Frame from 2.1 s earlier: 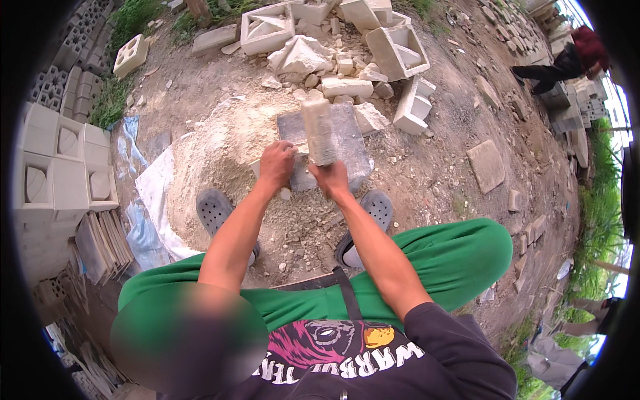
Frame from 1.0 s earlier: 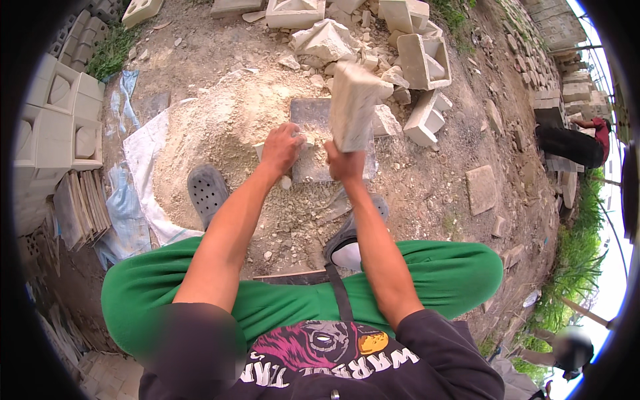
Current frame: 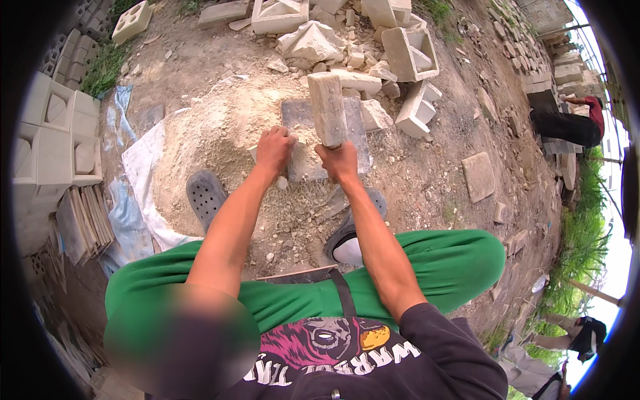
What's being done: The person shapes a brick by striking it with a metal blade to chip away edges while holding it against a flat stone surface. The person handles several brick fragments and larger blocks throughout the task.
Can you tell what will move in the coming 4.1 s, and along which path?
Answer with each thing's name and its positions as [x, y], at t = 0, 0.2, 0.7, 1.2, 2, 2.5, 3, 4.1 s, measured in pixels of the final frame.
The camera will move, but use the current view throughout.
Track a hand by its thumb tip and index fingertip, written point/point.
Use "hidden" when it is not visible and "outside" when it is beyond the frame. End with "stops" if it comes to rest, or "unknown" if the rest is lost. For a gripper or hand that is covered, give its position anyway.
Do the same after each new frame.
dusty block-shaped wooden mallet: [328, 110] [315, 129] [309, 134] [343, 128] [340, 126] [309, 129] [320, 131] [327, 142]
left hand: [290, 147]/[294, 142] [292, 145]/[295, 144] [289, 145]/[292, 142] [292, 123]/[285, 120] [301, 129]/[297, 122] [291, 146]/[286, 138] [298, 144]/[289, 140] [289, 136]/[278, 133]
right hand: [316, 151]/[322, 157] [314, 165]/[319, 168] [309, 167]/[313, 167] [328, 160]/[334, 167] [326, 159]/[331, 167] [307, 163]/[314, 163] [316, 166]/[321, 170] [320, 182]/[326, 185]

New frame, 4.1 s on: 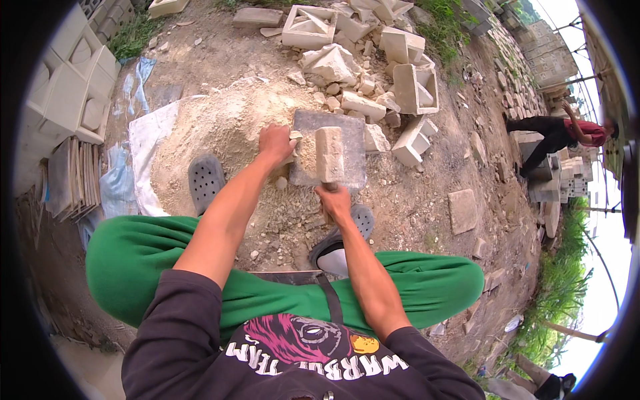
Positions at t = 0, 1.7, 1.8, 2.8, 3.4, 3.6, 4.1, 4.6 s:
dusty block-shaped wooden mallet: [330, 155] [344, 125] [345, 125] [347, 126] [348, 123] [325, 147] stops
small pale brick fragment: [295, 136] [304, 153] [304, 154] [302, 154] [305, 155] [303, 150] stops
left hand: [296, 143]/[287, 138] [301, 154]/[299, 154] stops
right hand: [317, 191]/[321, 195] [325, 159]/[326, 166] [325, 157]/[325, 163] [325, 159]/[327, 166] [322, 157]/[328, 155] [312, 177]/[315, 181] stops

